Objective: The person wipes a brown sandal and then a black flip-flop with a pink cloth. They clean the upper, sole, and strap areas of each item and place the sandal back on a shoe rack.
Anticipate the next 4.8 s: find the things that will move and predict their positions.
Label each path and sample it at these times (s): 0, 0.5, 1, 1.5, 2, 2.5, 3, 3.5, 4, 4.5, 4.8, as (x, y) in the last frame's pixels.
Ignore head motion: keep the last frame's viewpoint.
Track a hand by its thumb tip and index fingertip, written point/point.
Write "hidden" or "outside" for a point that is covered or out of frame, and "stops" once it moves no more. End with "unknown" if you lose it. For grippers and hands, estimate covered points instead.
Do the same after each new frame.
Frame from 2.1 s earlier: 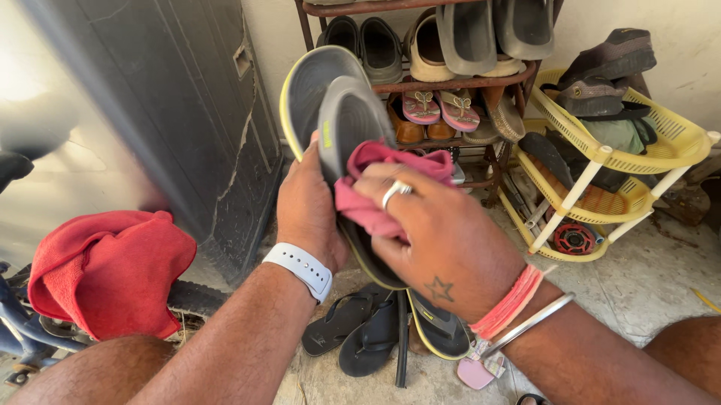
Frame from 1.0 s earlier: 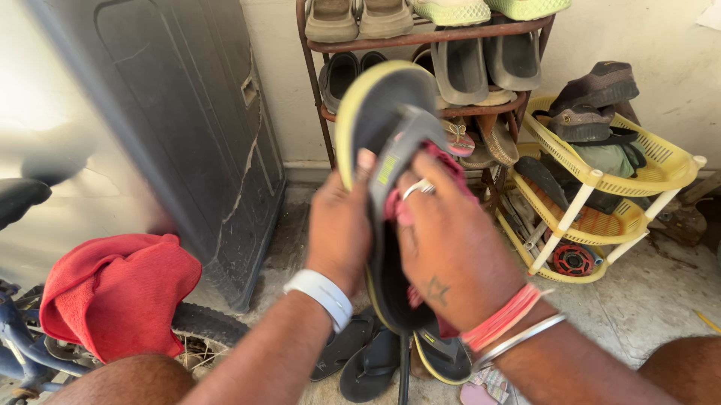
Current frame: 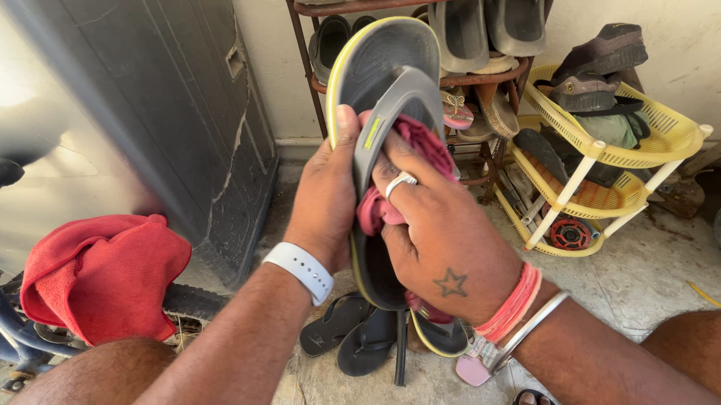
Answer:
black flip-flop with yellow rim: (377, 152) (300, 113) (362, 140) (302, 114) (341, 124) (327, 124) (286, 127) (305, 140) (368, 182) (368, 244) (377, 240)
pink cloth: (403, 171) (360, 188) (380, 197) (359, 202) (382, 184) (366, 197) (388, 276) (444, 209) (477, 150) (410, 157) (416, 155)
left hand: (337, 107)/(385, 118) (222, 79)/(296, 75) (307, 112)/(369, 128) (252, 97)/(290, 90) (319, 116)/(351, 117) (290, 103)/(324, 101) (232, 93)/(268, 82) (260, 107)/(294, 109) (338, 143)/(358, 165) (379, 175)/(392, 153) (386, 181)/(402, 152)
right hand: (394, 215)/(368, 151) (366, 255)/(329, 220) (380, 226)/(352, 169) (369, 248)/(345, 199) (387, 225)/(372, 139) (362, 240)/(347, 164) (375, 250)/(395, 240) (462, 143)/(449, 127) (496, 100)/(523, 77) (397, 195)/(390, 154) (407, 185)/(395, 159)

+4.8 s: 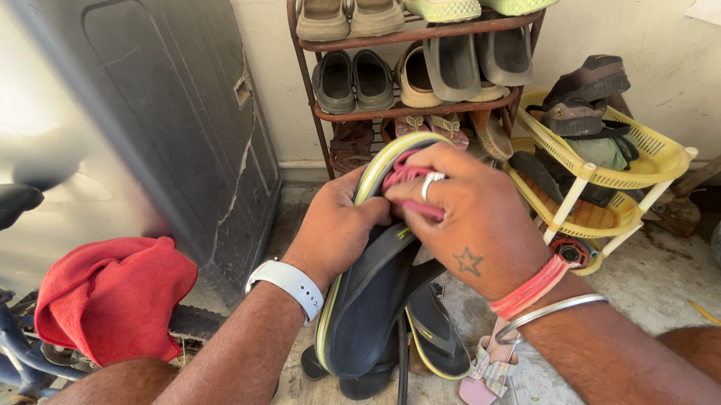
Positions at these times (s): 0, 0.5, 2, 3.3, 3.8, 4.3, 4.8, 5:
black flip-flop with yellow rim: (377, 261) (397, 263) (425, 272) (405, 257) (408, 256) (395, 271) (393, 263) (389, 254)
pink cloth: (412, 182) (434, 181) (486, 162) (474, 235) (524, 207) (410, 158) (423, 151) (467, 232)
left hand: (386, 205)/(400, 178) (396, 215)/(409, 191) (406, 226)/(422, 211) (386, 209)/(395, 193) (382, 208)/(401, 195) (383, 215)/(393, 206) (383, 210)/(394, 192) (372, 208)/(387, 184)
right hand: (405, 209)/(393, 186) (417, 189)/(412, 168) (462, 166)/(474, 142) (447, 163)/(437, 164) (517, 126)/(518, 123) (418, 200)/(395, 184) (431, 182)/(419, 176) (460, 171)/(443, 163)

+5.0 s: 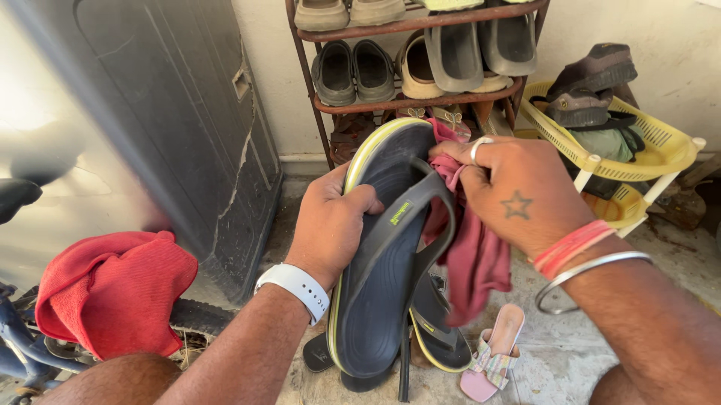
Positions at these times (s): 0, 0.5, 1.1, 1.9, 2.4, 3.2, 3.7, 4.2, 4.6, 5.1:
black flip-flop with yellow rim: (389, 247) (390, 241) (375, 252) (398, 234) (382, 262) (387, 264) (390, 254) (388, 267) (433, 189) (435, 183)
pink cloth: (467, 225) (474, 199) (433, 154) (491, 199) (436, 155) (419, 174) (458, 190) (409, 196) (479, 156) (472, 166)
left hand: (372, 201)/(386, 177) (365, 191)/(381, 180) (377, 201)/(390, 170) (374, 193)/(386, 187) (382, 206)/(386, 181) (389, 210)/(388, 186) (391, 216)/(385, 189) (396, 211)/(388, 197) (425, 210)/(402, 173) (383, 224)/(391, 195)
right hand: (460, 163)/(444, 156) (478, 140)/(446, 120) (422, 192)/(410, 187) (517, 119)/(484, 115) (422, 168)/(436, 110) (413, 187)/(400, 159) (448, 165)/(437, 123) (412, 224)/(373, 162) (470, 159)/(460, 110) (461, 170)/(458, 119)

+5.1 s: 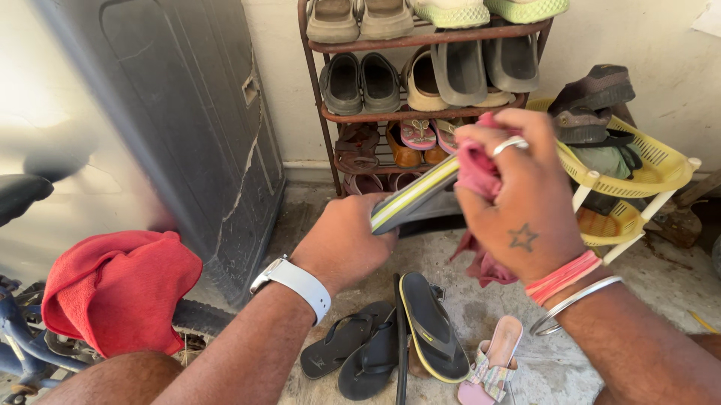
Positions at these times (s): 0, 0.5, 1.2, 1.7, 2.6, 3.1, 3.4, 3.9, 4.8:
black flip-flop with yellow rim: (442, 194) (458, 184) (467, 148) (452, 162) (434, 193) (476, 118) (440, 150) (455, 141) (400, 192)
pink cloth: (479, 178) (525, 177) (445, 192) (464, 173) (473, 158) (453, 163) (443, 158) (421, 188) (430, 185)
left hand: (390, 232)/(398, 203) (402, 236)/(409, 198) (402, 228)/(390, 221) (407, 236)/(406, 213) (412, 240)/(406, 231) (411, 216)/(398, 216) (401, 206)/(392, 209) (395, 206)/(384, 220) (371, 195)/(363, 188)
right hand: (467, 181)/(466, 133) (526, 140)/(523, 105) (406, 235)/(386, 196) (424, 198)/(410, 174) (444, 195)/(421, 155) (407, 214)/(388, 172) (418, 186)/(403, 136) (410, 207)/(388, 164) (428, 191)/(403, 155)

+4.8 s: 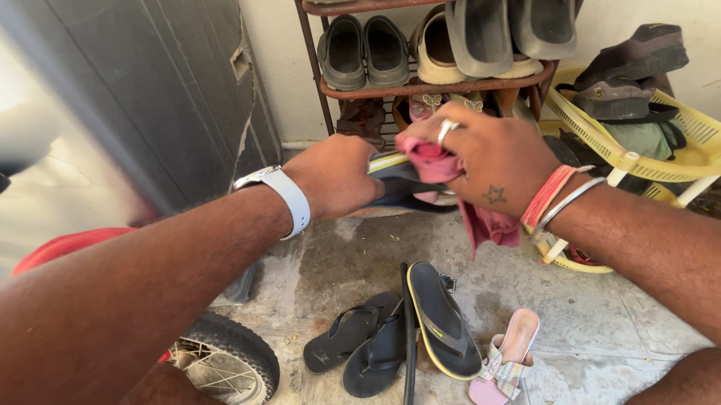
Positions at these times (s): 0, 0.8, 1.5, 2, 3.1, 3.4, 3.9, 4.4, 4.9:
black flip-flop with yellow rim: (411, 182) (415, 197) (416, 174) (418, 178) (403, 162) (406, 165) (423, 179) (411, 172) (410, 159)
pink cloth: (448, 174) (451, 194) (408, 236) (422, 214) (432, 196) (432, 202) (483, 175) (451, 185) (434, 213)
left hand: (377, 187)/(367, 177) (397, 218)/(401, 223) (377, 155)/(401, 207) (394, 162)/(411, 212) (372, 178)/(383, 199) (375, 185)/(390, 202) (384, 189)/(400, 207) (376, 186)/(395, 199) (368, 179)/(386, 192)
right hand: (445, 182)/(415, 139) (448, 208)/(425, 166) (408, 252)/(392, 201) (429, 233)/(407, 185) (425, 196)/(423, 154) (421, 210)/(418, 169) (473, 162)/(468, 118) (434, 188)/(431, 158) (426, 218)/(420, 173)

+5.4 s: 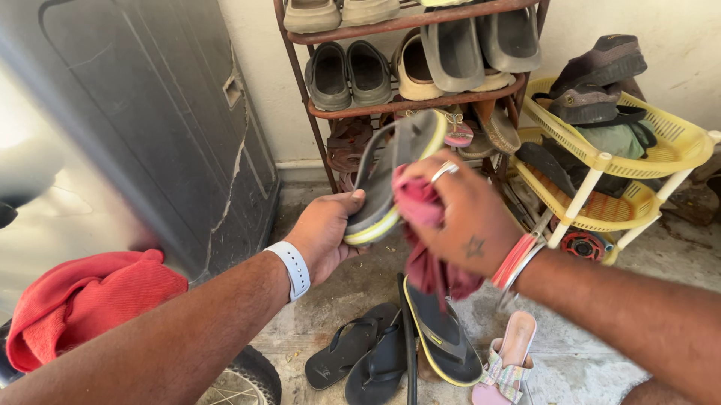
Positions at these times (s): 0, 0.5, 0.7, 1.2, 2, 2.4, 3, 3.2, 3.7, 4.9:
black flip-flop with yellow rim: (394, 171) (409, 185) (396, 179) (408, 201) (403, 198) (396, 210) (414, 232) (412, 227) (422, 270) (431, 284)
pink cloth: (424, 219) (460, 186) (431, 221) (461, 199) (435, 224) (425, 222) (474, 217) (478, 224) (463, 243) (395, 218)
left hand: (361, 189)/(379, 201) (374, 197)/(390, 213) (369, 191)/(379, 208) (384, 206)/(393, 228) (383, 207)/(392, 228) (378, 238)/(367, 223) (395, 267)/(395, 239) (394, 263)/(395, 232) (392, 208)/(384, 206) (388, 248)/(396, 236)
right hand: (411, 215)/(408, 183) (457, 171)/(452, 141) (417, 212)/(417, 182) (442, 181)/(448, 152) (419, 225)/(407, 204) (415, 224)/(409, 197) (458, 166)/(494, 158) (462, 168)/(461, 176) (428, 213)/(425, 207) (411, 235)/(399, 226)

